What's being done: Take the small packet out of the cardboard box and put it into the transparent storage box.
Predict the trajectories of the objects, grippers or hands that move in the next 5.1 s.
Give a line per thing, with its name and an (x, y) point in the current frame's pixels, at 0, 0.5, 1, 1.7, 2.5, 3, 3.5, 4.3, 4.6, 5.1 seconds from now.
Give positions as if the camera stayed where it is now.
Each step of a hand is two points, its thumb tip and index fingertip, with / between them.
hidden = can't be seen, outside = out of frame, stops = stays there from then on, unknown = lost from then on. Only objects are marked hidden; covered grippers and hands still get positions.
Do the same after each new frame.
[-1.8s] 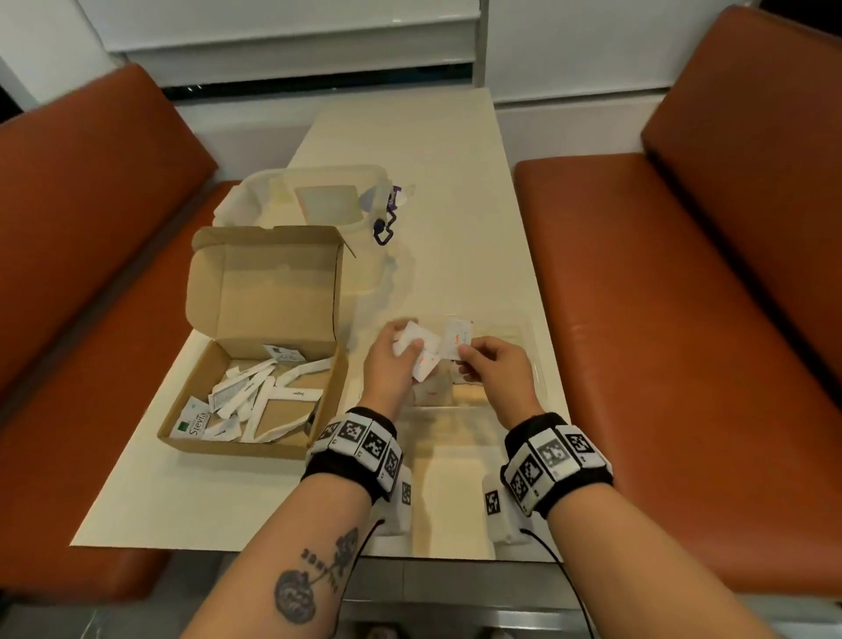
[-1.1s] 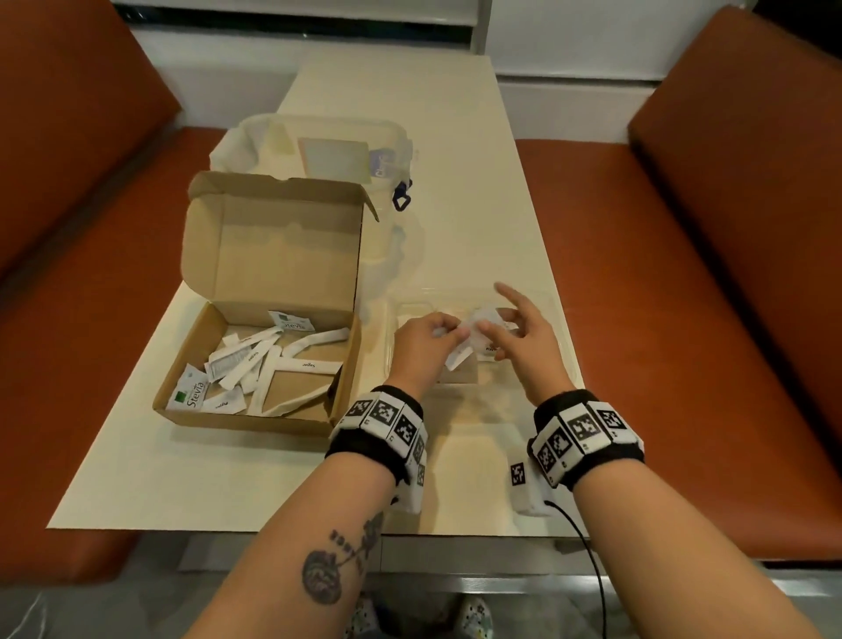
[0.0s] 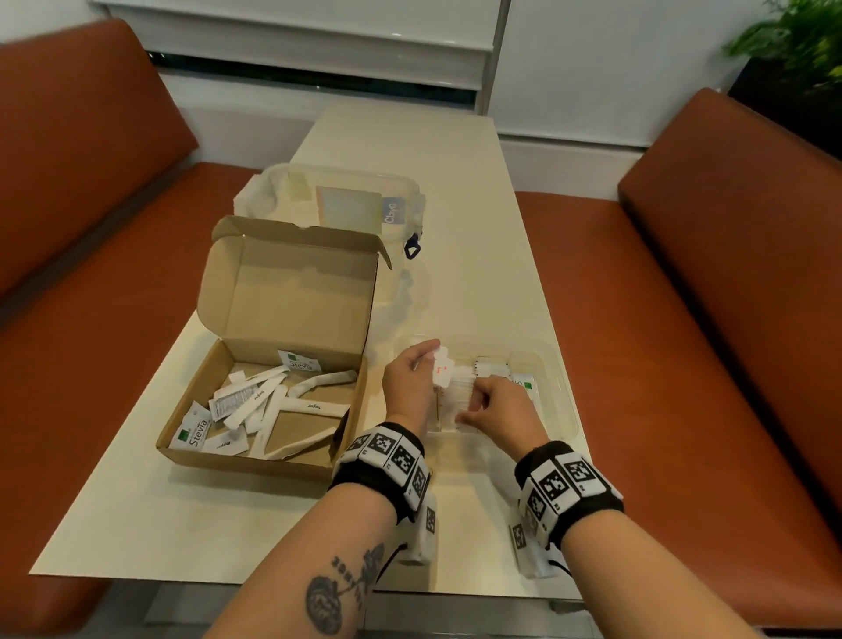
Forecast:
small white packet with red print: hidden hidden hidden (461, 353) (456, 399) (458, 405) (459, 415) (459, 415) (459, 415) hidden
small white packet with red print: hidden hidden hidden hidden hidden hidden hidden (462, 354) (483, 349) (456, 400)
left hand: (428, 356)/(441, 341) (431, 359)/(444, 345) (441, 372)/(458, 344) (448, 374)/(447, 332) (435, 363)/(433, 328) (436, 364)/(438, 332) (441, 358)/(456, 339) (458, 362)/(459, 340) (446, 360)/(455, 338) (429, 352)/(443, 334)
right hand: (455, 418)/(475, 413) (457, 418)/(479, 406) (470, 351)/(474, 372) (472, 351)/(479, 353) (462, 420)/(471, 414) (461, 425)/(475, 408) (461, 352)/(470, 366) (467, 352)/(474, 356) (496, 339)/(494, 343) (457, 410)/(456, 405)

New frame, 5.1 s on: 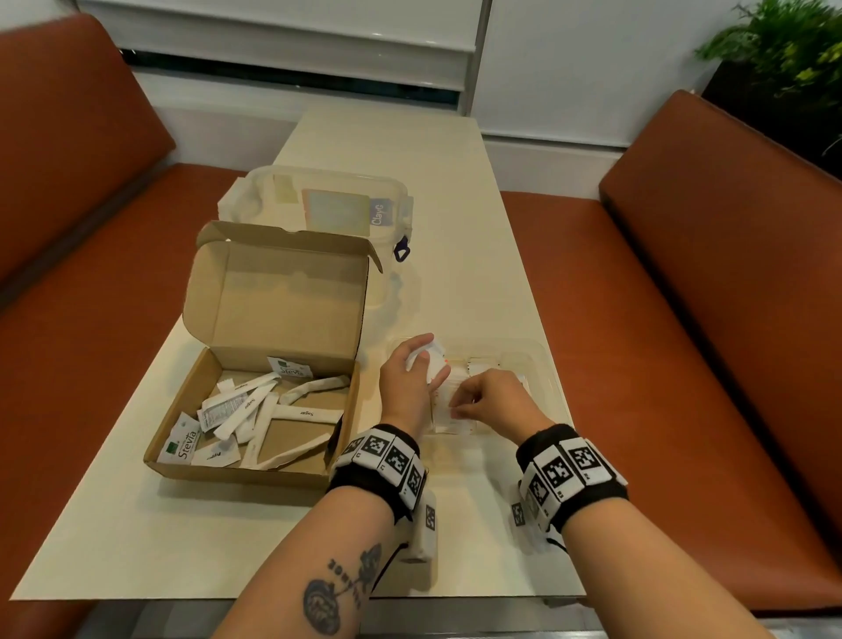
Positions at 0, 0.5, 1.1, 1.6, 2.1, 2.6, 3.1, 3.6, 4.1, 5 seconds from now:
bunch of small white packets: (429, 361) (429, 361) (435, 362) (442, 375) (438, 371) (434, 366) (430, 362) (432, 361) (433, 358) (447, 368)
small white packet with red print: hidden hidden hidden (462, 353) (461, 357) (457, 365) (452, 403) (446, 408) (447, 407) (454, 419)
left hand: (422, 355)/(436, 337) (426, 356)/(437, 338) (442, 356)/(445, 340) (433, 359)/(449, 356) (460, 365)/(458, 369) (448, 356)/(448, 356) (416, 353)/(425, 331) (420, 357)/(431, 335) (429, 362)/(438, 331) (446, 359)/(454, 351)
right hand: (451, 412)/(451, 408) (462, 414)/(462, 413) (467, 361)/(468, 374) (472, 354)/(474, 349) (459, 351)/(471, 317) (470, 361)/(469, 338) (455, 414)/(463, 409) (453, 428)/(463, 414) (454, 414)/(461, 407) (475, 354)/(482, 356)

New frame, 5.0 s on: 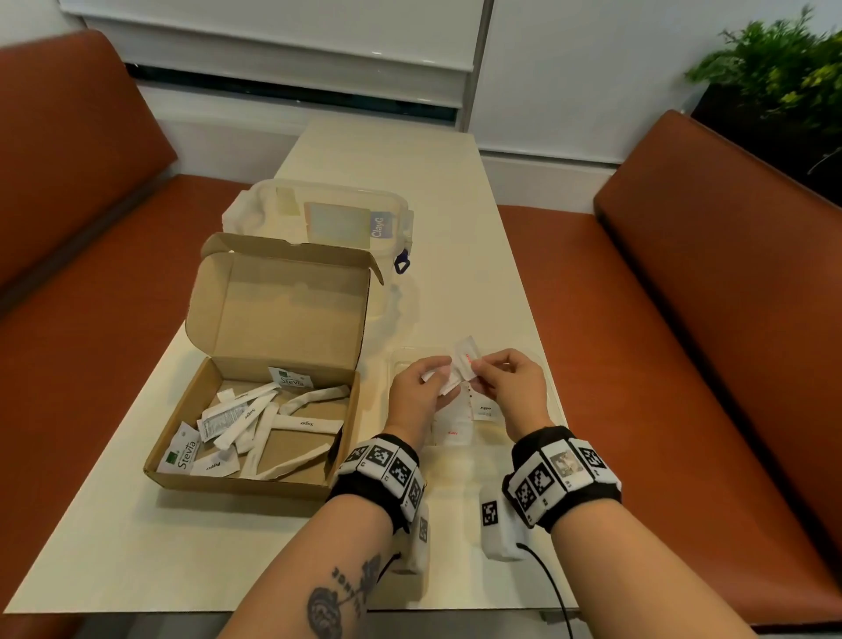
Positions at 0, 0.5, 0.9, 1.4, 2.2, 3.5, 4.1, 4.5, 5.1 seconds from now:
bunch of small white packets: (446, 379) (438, 374) (432, 370) (433, 368) (443, 374) (448, 376) stops
small white packet with red print: (464, 360) (462, 363) (453, 392) (450, 415) (453, 430) stops
left hand: (445, 371)/(453, 362) (456, 373)/(457, 373) (416, 361)/(425, 347) (415, 365)/(424, 345) (432, 370)/(442, 350) (444, 381)/(452, 354) (445, 382)/(452, 355) (445, 382)/(453, 357) (451, 384)/(459, 360)
right hand: (473, 366)/(480, 367) (456, 358)/(447, 324) (455, 399)/(465, 396) (451, 432)/(471, 426) (458, 397)/(473, 404) (487, 408)/(496, 411) (489, 399)/(498, 404) (494, 407)/(497, 409) (482, 393)/(497, 397)

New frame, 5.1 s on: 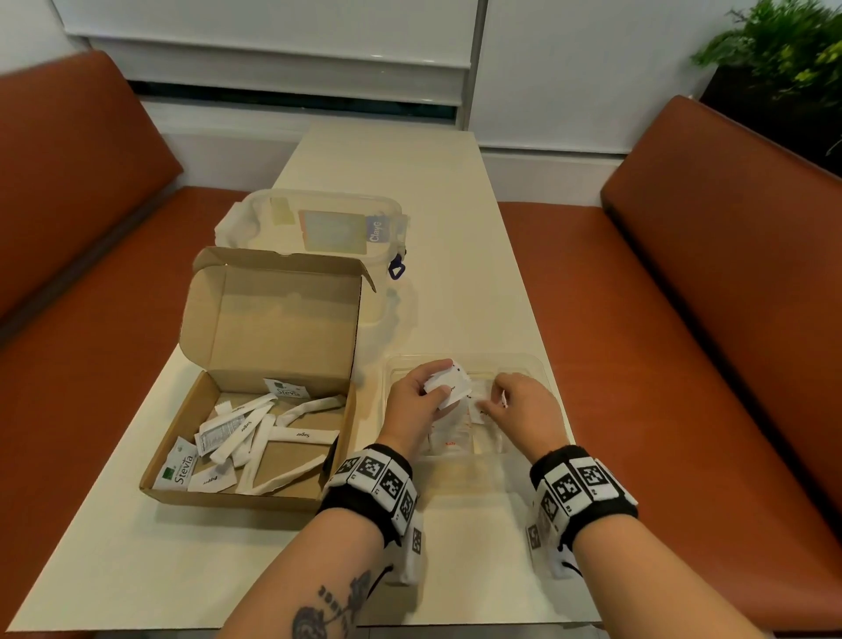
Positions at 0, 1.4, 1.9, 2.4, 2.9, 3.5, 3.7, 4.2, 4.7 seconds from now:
small white packet with black print: hidden hidden hidden (470, 376) (488, 412) (481, 417) (486, 411) (480, 414) hidden
right hand: (480, 399)/(495, 403) (492, 422)/(496, 416) (493, 415)/(496, 414) (462, 379)/(471, 369) (488, 418)/(503, 413) (490, 414)/(485, 416) (495, 413)/(496, 412) (491, 404)/(487, 403) (479, 397)/(486, 383)

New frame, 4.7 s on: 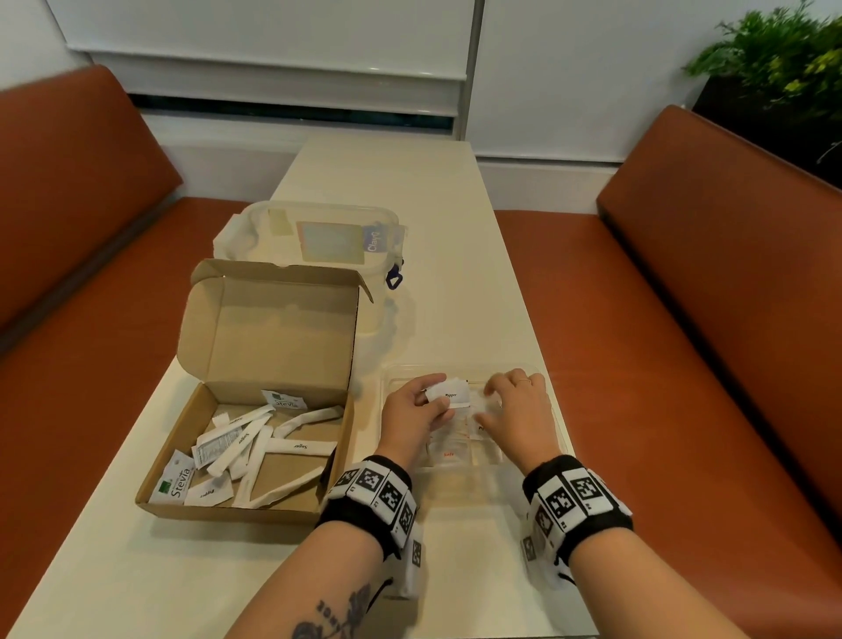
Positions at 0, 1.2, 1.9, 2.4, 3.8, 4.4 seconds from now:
small white packet with black print: hidden hidden (444, 393) (474, 398) (478, 418) hidden
left hand: (445, 399)/(444, 375) (434, 391)/(440, 376) (435, 389)/(440, 381) (443, 382)/(448, 380) (382, 412)/(376, 362) (373, 386)/(369, 373)
right hand: (477, 407)/(483, 392) (487, 426)/(494, 423) (479, 412)/(486, 407) (477, 401)/(484, 405) (489, 420)/(483, 420) (435, 412)/(444, 410)

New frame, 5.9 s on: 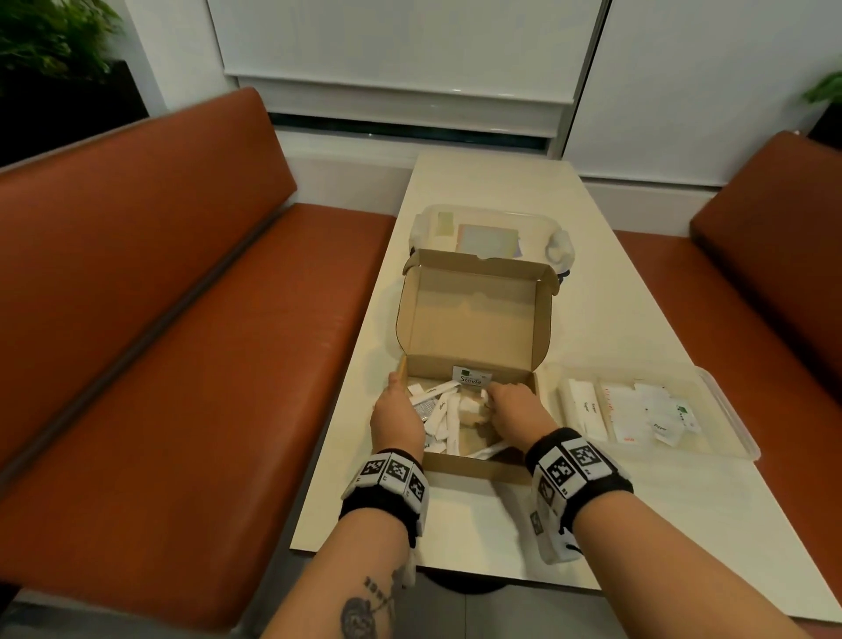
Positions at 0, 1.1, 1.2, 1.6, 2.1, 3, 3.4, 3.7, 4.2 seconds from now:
bunch of white stick packets: hidden (413, 363) (412, 363) (425, 362) (405, 358) (412, 347) (517, 336) (617, 337) (653, 330)
long white stick packets: hidden hidden hidden hidden hidden (477, 382) (569, 335) (636, 337) (678, 354)
left hand: (390, 408)/(389, 368) (423, 365)/(424, 369) (428, 363)/(423, 368) (457, 354)/(437, 357) (422, 352)/(417, 366) (423, 341)/(426, 351) (527, 334)/(531, 333) (624, 337)/(623, 319) (646, 328)/(630, 309)
right hand: (491, 401)/(486, 400) (486, 437)/(477, 435) (492, 439)/(483, 439) (476, 378)/(478, 384) (455, 388)/(458, 395) (478, 399)/(489, 399) (561, 346)/(566, 344) (629, 339)/(636, 334) (680, 344)/(688, 343)

